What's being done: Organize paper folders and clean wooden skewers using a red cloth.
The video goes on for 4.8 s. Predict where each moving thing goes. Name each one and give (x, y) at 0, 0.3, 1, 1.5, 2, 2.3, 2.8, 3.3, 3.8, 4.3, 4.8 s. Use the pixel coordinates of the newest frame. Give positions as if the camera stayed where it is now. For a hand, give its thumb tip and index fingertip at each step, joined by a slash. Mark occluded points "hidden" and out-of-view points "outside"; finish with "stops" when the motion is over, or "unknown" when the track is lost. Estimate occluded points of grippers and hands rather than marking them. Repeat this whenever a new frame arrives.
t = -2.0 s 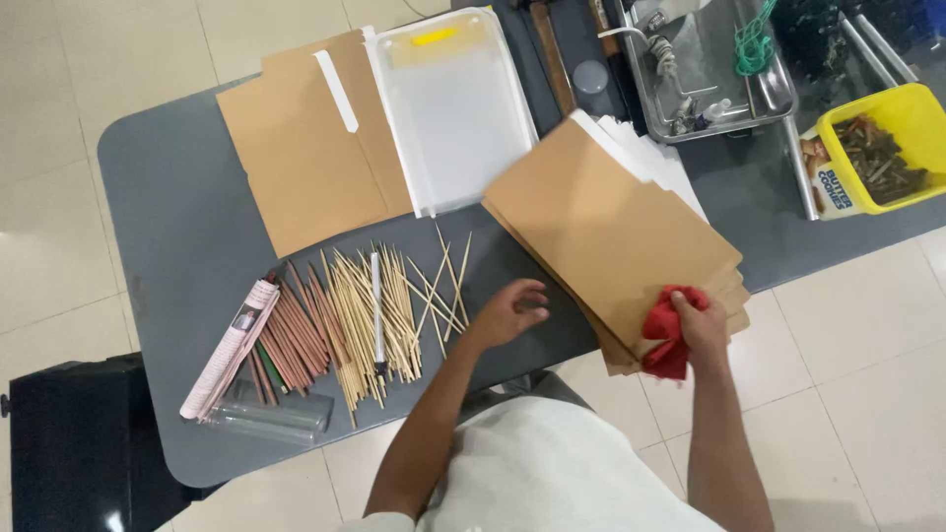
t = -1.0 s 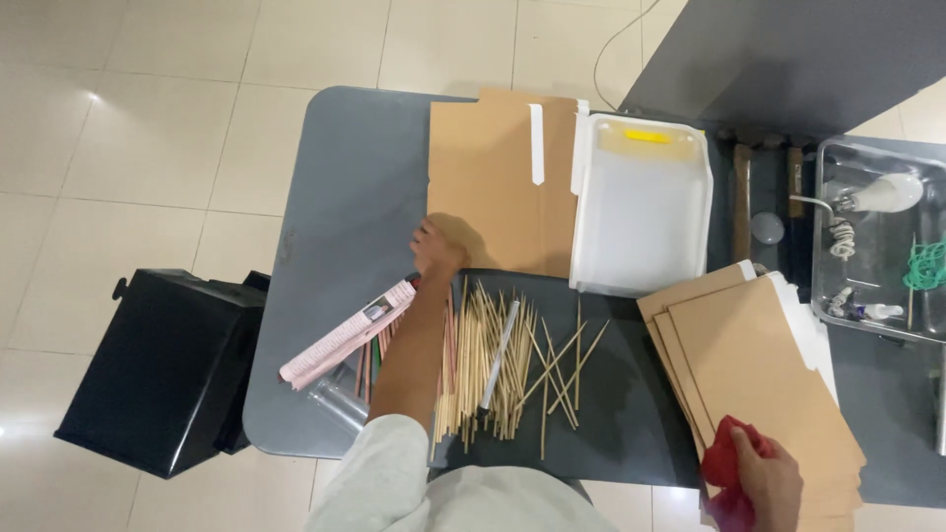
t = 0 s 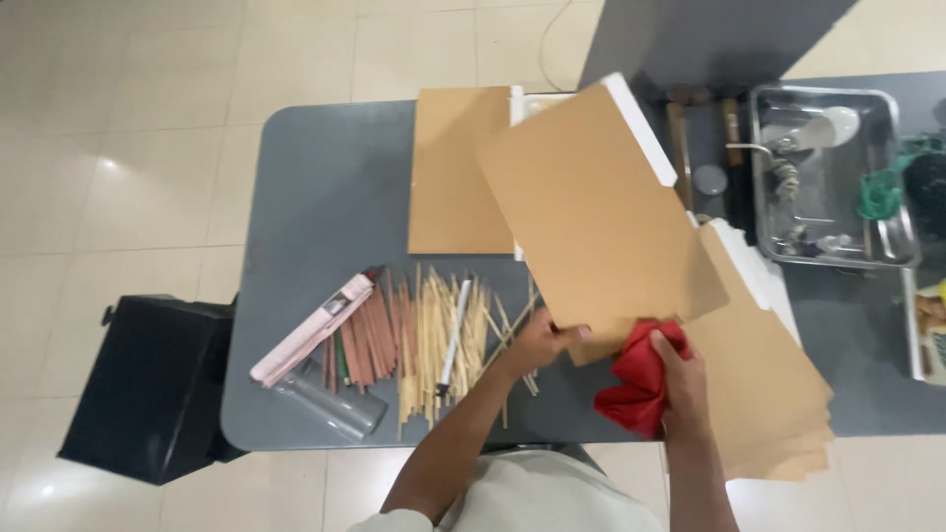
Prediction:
red cloth: (640, 380) (743, 437) (742, 442) (646, 400) (614, 401) (614, 394) (604, 389) (725, 413) (754, 450) (715, 416) (625, 410)
brown paper folder: (603, 222) (701, 319) (704, 323) (704, 323) (704, 323) (704, 323) (704, 323) hidden hidden hidden hidden
brown paper folder: (455, 171) (455, 171) (455, 171) (453, 158) (451, 155) (441, 171) (447, 211) (679, 305) (701, 322) stops
brown paper folder: hidden hidden hidden hidden hidden hidden (444, 173) (444, 173) (444, 173) (430, 186) (427, 173)
left hand: (583, 328)/(585, 308) (614, 351)/(616, 336) (428, 237)/(387, 218) (420, 237)/(392, 224) (424, 235)/(404, 237) (386, 227)/(380, 232) (425, 278)/(409, 263) (657, 405)/(654, 377) (540, 339)/(539, 325) (415, 250)/(386, 227) (414, 239)/(366, 217)
right hand: (657, 334)/(651, 325) (762, 393)/(757, 390) (753, 403)/(780, 410) (649, 366)/(671, 363) (613, 367)/(629, 355) (609, 362)/(624, 349) (591, 362)/(596, 337) (738, 376)/(733, 371) (748, 408)/(771, 411) (718, 376)/(738, 381) (625, 372)/(640, 375)

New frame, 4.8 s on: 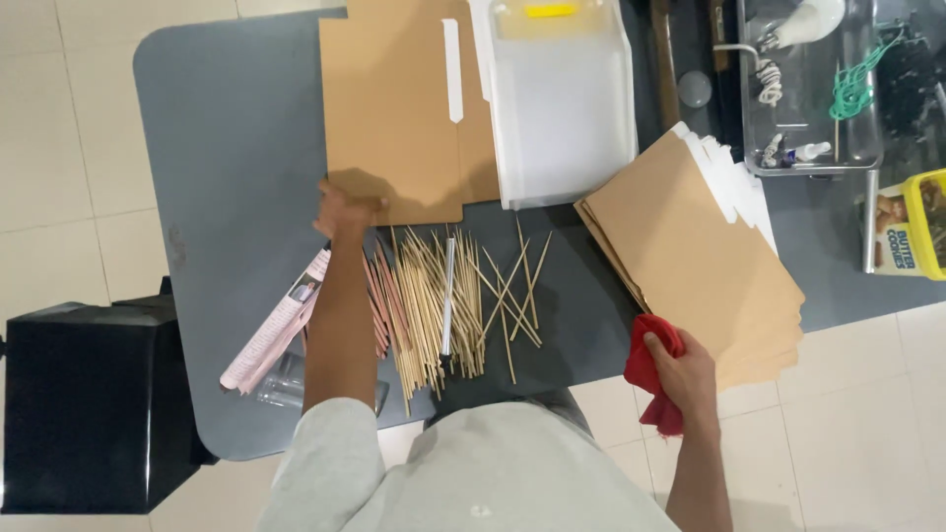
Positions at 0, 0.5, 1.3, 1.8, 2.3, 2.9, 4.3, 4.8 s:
red cloth: (650, 369) (619, 340) (751, 348) (740, 351) (690, 341) (662, 310) hidden (751, 377)
brown paper folder: (392, 121) (432, 117) (693, 252) (704, 263) (704, 263) (704, 263) hidden hidden
brown paper folder: (477, 140) (477, 140) (477, 140) (477, 140) (423, 119) (494, 129) (703, 265) (703, 265)
left hand: (383, 202)/(319, 181) (442, 217)/(423, 200) (563, 272)/(552, 268) (426, 199)/(357, 181) (412, 207)/(366, 190) (481, 228)/(454, 191) (498, 264)/(486, 251) (428, 188)/(375, 165)
right hand: (649, 333)/(660, 331) (616, 309)/(614, 296) (766, 324)/(769, 312) (754, 324)/(769, 319) (701, 312)/(709, 305) (666, 275)/(665, 261) unknown

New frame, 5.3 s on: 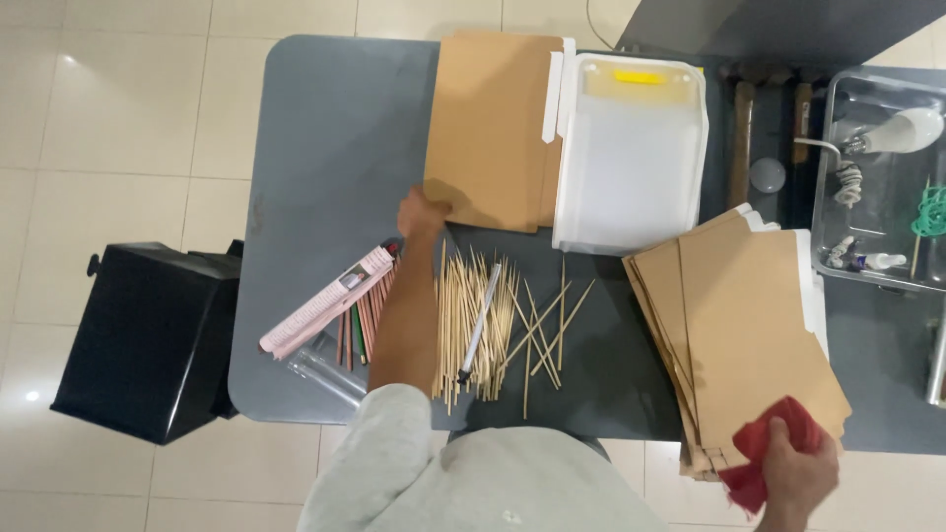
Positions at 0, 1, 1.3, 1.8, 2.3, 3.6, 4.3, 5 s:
red cloth: (766, 449) (797, 460) (804, 464) (788, 471) (686, 410) (823, 434) (804, 435) (733, 403)
brown paper folder: (491, 136) (779, 350) (758, 339) (742, 341) (742, 341) hidden hidden hidden
brown paper folder: hidden (512, 139) (512, 139) (512, 139) (499, 142) (767, 327) (756, 332) (756, 332)
left hand: (452, 206)/(422, 194) (620, 351)/(617, 337) (500, 257)/(480, 241) (468, 217)/(421, 193) (458, 211)/(448, 204) (669, 382)/(664, 367) (485, 216)/(450, 199) (461, 205)/(446, 193)
right hand: (777, 423)/(801, 431) (794, 409)/(800, 409) (796, 410)/(813, 421) (815, 436)/(825, 440) (675, 375)/(690, 377) (840, 401)/(849, 396) (815, 401)/(833, 411) (739, 369)/(759, 368)

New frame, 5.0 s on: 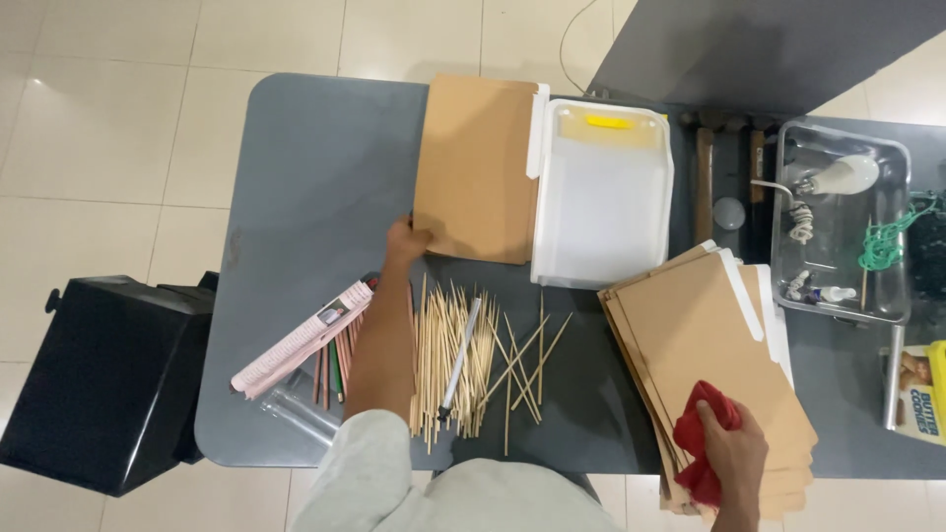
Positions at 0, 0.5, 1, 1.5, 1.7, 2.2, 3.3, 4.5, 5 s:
red cloth: (699, 439) (692, 420) (777, 470) (815, 498) (824, 473) (716, 423) (690, 430) (720, 468) (562, 400)
brown paper folder: (476, 168) (510, 194) (721, 335) (717, 358) (717, 358) (717, 358) (717, 358) hidden hidden
brown paper folder: hidden hidden (474, 169) (474, 169) (474, 169) (471, 170) (652, 278) (718, 364) (699, 357)
left hand: (430, 234)/(415, 221) (463, 271)/(450, 250) (658, 412)/(655, 404) (517, 324)/(508, 312) (449, 267)/(424, 247) (447, 252)/(393, 217) (610, 375)/(612, 354) (480, 299)/(454, 272) (456, 249)/(411, 223)
right hand: (703, 403)/(724, 402) (697, 386)/(694, 373) (796, 420)/(794, 414) (804, 447)/(822, 454) (829, 435)/(850, 446) (719, 388)/(742, 387) (713, 398)/(708, 386) (716, 455)/(732, 439) (558, 381)/(566, 366)

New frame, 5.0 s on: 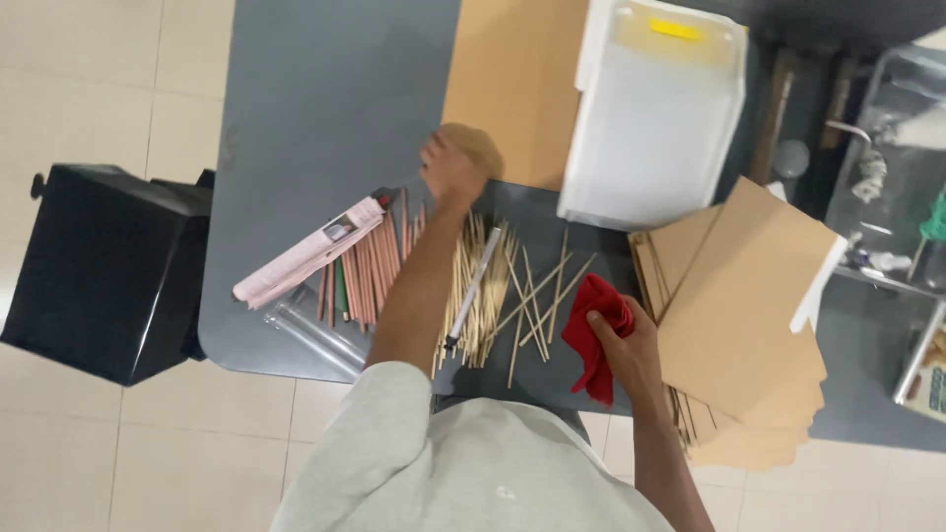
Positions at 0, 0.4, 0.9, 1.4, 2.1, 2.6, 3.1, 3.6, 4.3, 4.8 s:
red cloth: (594, 334) (572, 323) (580, 305) (674, 321) (777, 395) (761, 380) (743, 402) (700, 387) (768, 469) (847, 392)
brown paper folder: (513, 86) (513, 91) (431, 99) (647, 203) (774, 319) (753, 311) (753, 311) (753, 311) hidden hidden
brown paper folder: hidden hidden (528, 91) (528, 91) (528, 91) (528, 91) (528, 91) (502, 64) (795, 358) (777, 356)
left hand: (487, 165)/(439, 132) (483, 167)/(428, 112) (412, 163)/(400, 140) (568, 316)/(571, 291) (672, 362)/(653, 314) (648, 384)/(640, 368) (488, 154)/(425, 116) (450, 128)/(437, 113) (663, 370)/(659, 349) (655, 385)/(636, 369)
right hand: (593, 314)/(601, 299) (558, 294)/(567, 282) (566, 281)/(571, 267) (674, 309)/(694, 284) (808, 388)/(834, 377) (788, 371)/(816, 365) (764, 385)/(787, 391) (716, 364)/(741, 362) (822, 480)/(831, 464) (911, 418)/(928, 410)

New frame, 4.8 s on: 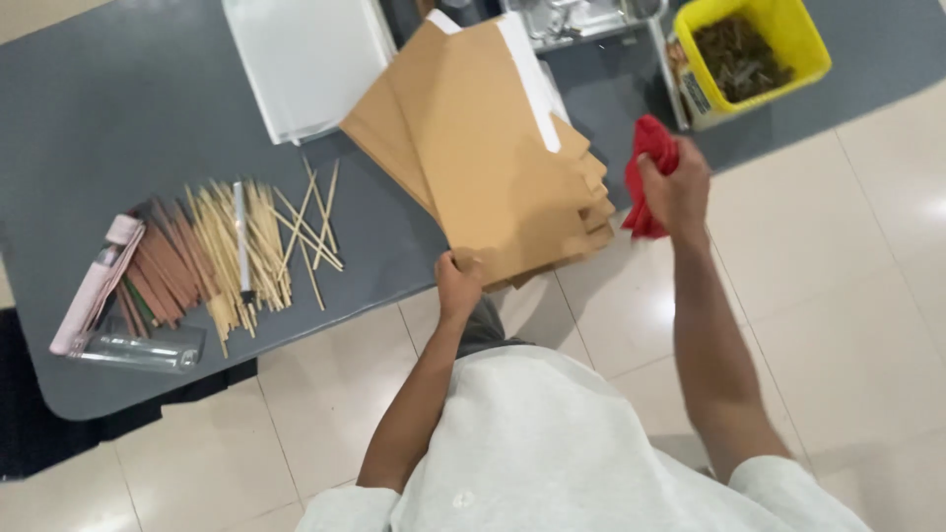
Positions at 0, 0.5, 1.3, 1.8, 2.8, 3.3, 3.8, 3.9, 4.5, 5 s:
red cloth: (647, 174) (673, 136) stops
stack of brown folders: (480, 154) (495, 160) (506, 160) (505, 103) (538, 121) (515, 83) (523, 106) (528, 109) (549, 170) (539, 147)
brown paper folder: (495, 154) (510, 161) (532, 170) (568, 128) (547, 150) (532, 110) (528, 131) (533, 136) hidden hidden
left hand: (472, 251)/(455, 246) (485, 215)/(453, 217) (514, 217)/(511, 219) (537, 217)/(519, 202) (495, 201)/(484, 189) (486, 163)/(448, 147) (492, 175)/(438, 158) (494, 176)/(439, 162) (464, 207)/(438, 193) (500, 205)/(424, 172)
right hand: (647, 152)/(664, 138) (579, 151)/(603, 141) (573, 149)/(576, 158) (600, 129)/(595, 93) (586, 132)/(580, 89) (581, 99)/(581, 35) (582, 114)/(574, 52) (578, 116)/(573, 64) (577, 114)/(563, 109) (574, 128)/(575, 90)

